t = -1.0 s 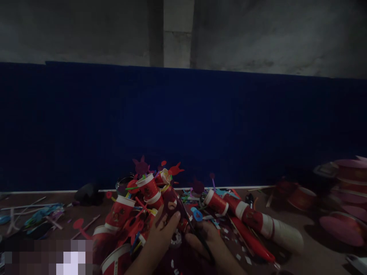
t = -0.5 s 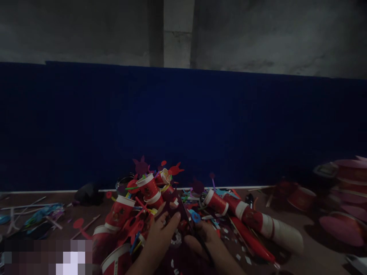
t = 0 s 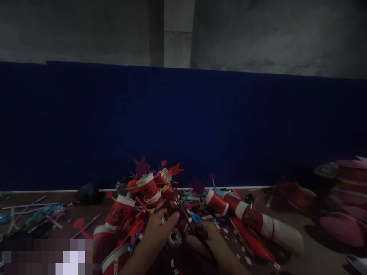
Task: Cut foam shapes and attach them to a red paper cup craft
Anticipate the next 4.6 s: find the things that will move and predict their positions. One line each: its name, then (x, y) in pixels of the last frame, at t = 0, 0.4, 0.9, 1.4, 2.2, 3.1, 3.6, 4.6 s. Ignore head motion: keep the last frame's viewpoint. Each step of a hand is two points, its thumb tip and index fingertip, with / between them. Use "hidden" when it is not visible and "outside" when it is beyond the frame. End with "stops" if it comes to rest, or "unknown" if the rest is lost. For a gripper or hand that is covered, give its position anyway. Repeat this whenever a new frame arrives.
left hand: (180, 211)/(179, 211) (182, 212)/(184, 207) (182, 214)/(183, 209) (180, 212)/(182, 209) (180, 211)/(184, 217) (180, 211)/(182, 212) (178, 208)/(180, 216) (180, 211)/(182, 222)

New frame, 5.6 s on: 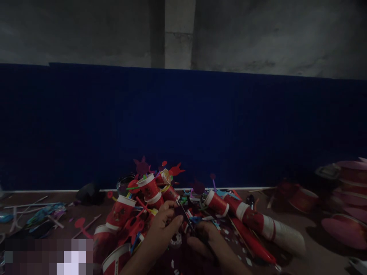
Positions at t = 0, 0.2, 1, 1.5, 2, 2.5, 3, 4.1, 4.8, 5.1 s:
black-handled scissors: (193, 228) (193, 228) (193, 228) (194, 230) (194, 230) (194, 227) (194, 228) (193, 232) (193, 239) (194, 238)
small dark purple foam piece: (178, 212) (178, 212) (177, 209) (177, 210) (177, 211) (177, 209) (178, 211) (175, 217) (175, 225) (177, 225)
left hand: (182, 215)/(186, 222) (182, 215)/(182, 227) (179, 214)/(180, 226) (180, 214)/(176, 226) (180, 214)/(177, 228) (178, 212)/(181, 221) (179, 215)/(178, 224) (180, 219)/(180, 232) (179, 232)/(175, 239) (181, 230)/(178, 242)
right hand: (184, 242)/(189, 241) (183, 244)/(190, 241) (184, 242)/(188, 241) (184, 243)/(188, 243) (186, 251)/(190, 246) (187, 235)/(189, 237) (186, 248)/(189, 245) (187, 252)/(188, 241) (190, 262)/(193, 260) (190, 257)/(196, 252)

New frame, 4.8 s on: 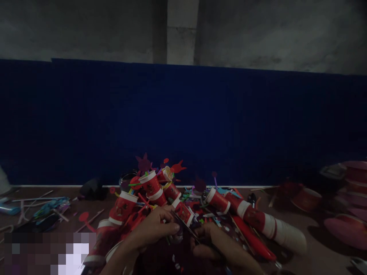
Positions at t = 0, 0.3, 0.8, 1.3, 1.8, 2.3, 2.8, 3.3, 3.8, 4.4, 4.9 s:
black-handled scissors: (194, 235) (195, 234) (210, 243) (210, 239) (213, 236) (214, 237) (217, 241) stops
small dark purple foam piece: (177, 222) (179, 221) (175, 242) hidden hidden hidden hidden hidden hidden hidden hidden
large dark purple foam sheet: hidden hidden outside outside outside outside (187, 273) (189, 273) (192, 267) (191, 273) outside
left hand: (180, 228)/(176, 235) (183, 226)/(180, 237) (172, 239)/(169, 254) (177, 261)/(178, 270) (176, 261)/(176, 268) (172, 256)/(173, 262) (178, 247)/(178, 262) (177, 259)/(174, 274) (175, 258)/(179, 246) (177, 263)/(182, 253) (177, 266)/(185, 258)
right hand: (191, 257)/(194, 255) (191, 252)/(197, 247) (210, 246)/(214, 239) (209, 243)/(211, 229) (212, 240)/(214, 227) (216, 243)/(215, 231) outside/(190, 272) (198, 261)/(198, 256) (206, 247)/(204, 236) (205, 259)/(198, 254) (207, 256)/(199, 255)

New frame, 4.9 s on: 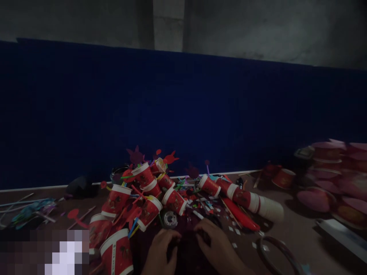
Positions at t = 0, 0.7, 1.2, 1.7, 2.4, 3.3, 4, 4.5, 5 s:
large dark purple foam sheet: (189, 248) (191, 258) (191, 258) (191, 258) (191, 258) (191, 258) (191, 258) (188, 260) (195, 255)
red paper cup with green straws: (174, 202) (175, 201) (186, 197) (174, 219) (186, 224) (185, 235) (174, 212) (159, 196) (161, 201)
left hand: (174, 247)/(181, 240) (171, 250)/(181, 237) (170, 225)/(163, 210) (171, 227)/(163, 206) (175, 234)/(175, 217) (178, 236)/(176, 211) (173, 199)/(176, 200) (159, 182)/(159, 177) (162, 184)/(162, 181)
right hand: (202, 235)/(194, 235) (185, 208)/(186, 195) (188, 210)/(192, 192) (198, 197)/(192, 188) (187, 206)/(187, 209) (183, 219)/(182, 222) (198, 193)/(192, 185) (179, 225)/(171, 219) (188, 217)/(182, 215)

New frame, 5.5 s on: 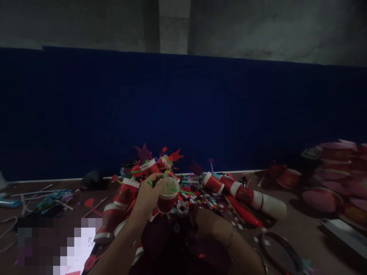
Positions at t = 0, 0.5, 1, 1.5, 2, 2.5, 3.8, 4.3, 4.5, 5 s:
large dark purple foam sheet: (202, 246) (208, 240) stops
red paper cup with green straws: (167, 195) (170, 204) (175, 228) (177, 239) (182, 233) stops
white tape roll: hidden hidden hidden hidden hidden hidden (187, 185) (186, 190) (190, 191) (192, 192)
left hand: (168, 179)/(167, 176) (173, 185)/(173, 184) (178, 198)/(179, 201) (177, 206)/(177, 209) (181, 204)/(179, 205) (182, 204)/(179, 204) (177, 187)/(178, 173) (175, 188)/(177, 171) (179, 188)/(182, 178) (180, 190)/(182, 176)
right hand: (200, 234)/(193, 231) (207, 203)/(205, 205) (220, 200)/(214, 200) (226, 198)/(222, 202) (210, 192)/(204, 188) (205, 191)/(205, 191) (195, 193)/(192, 195) (196, 203)/(189, 202) (197, 206)/(187, 204) (206, 210)/(195, 214)

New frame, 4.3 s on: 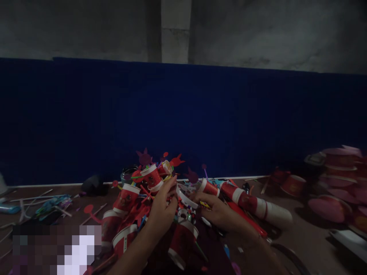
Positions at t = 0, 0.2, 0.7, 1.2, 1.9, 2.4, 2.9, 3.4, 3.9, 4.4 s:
white tape roll: (188, 197) (191, 197) (193, 199) (189, 196) (193, 199) (193, 196) (193, 192) (192, 191) (191, 197) (200, 194)
left hand: (176, 195)/(178, 177) (180, 195)/(183, 184) (181, 196)/(183, 182) (182, 197)/(180, 180) (185, 203)/(191, 188) (187, 203)/(189, 192) (186, 202)/(187, 197) (186, 201)/(188, 204) (185, 199)/(186, 203) (179, 191)/(180, 195)
right hand: (197, 210)/(190, 209) (199, 214)/(188, 212) (208, 218)/(196, 222) (196, 207)/(187, 197) (196, 201)/(189, 204) (192, 202)/(187, 207) (191, 200)/(185, 206) (194, 204)/(184, 197) (194, 201)/(184, 205) (198, 199)/(193, 204)

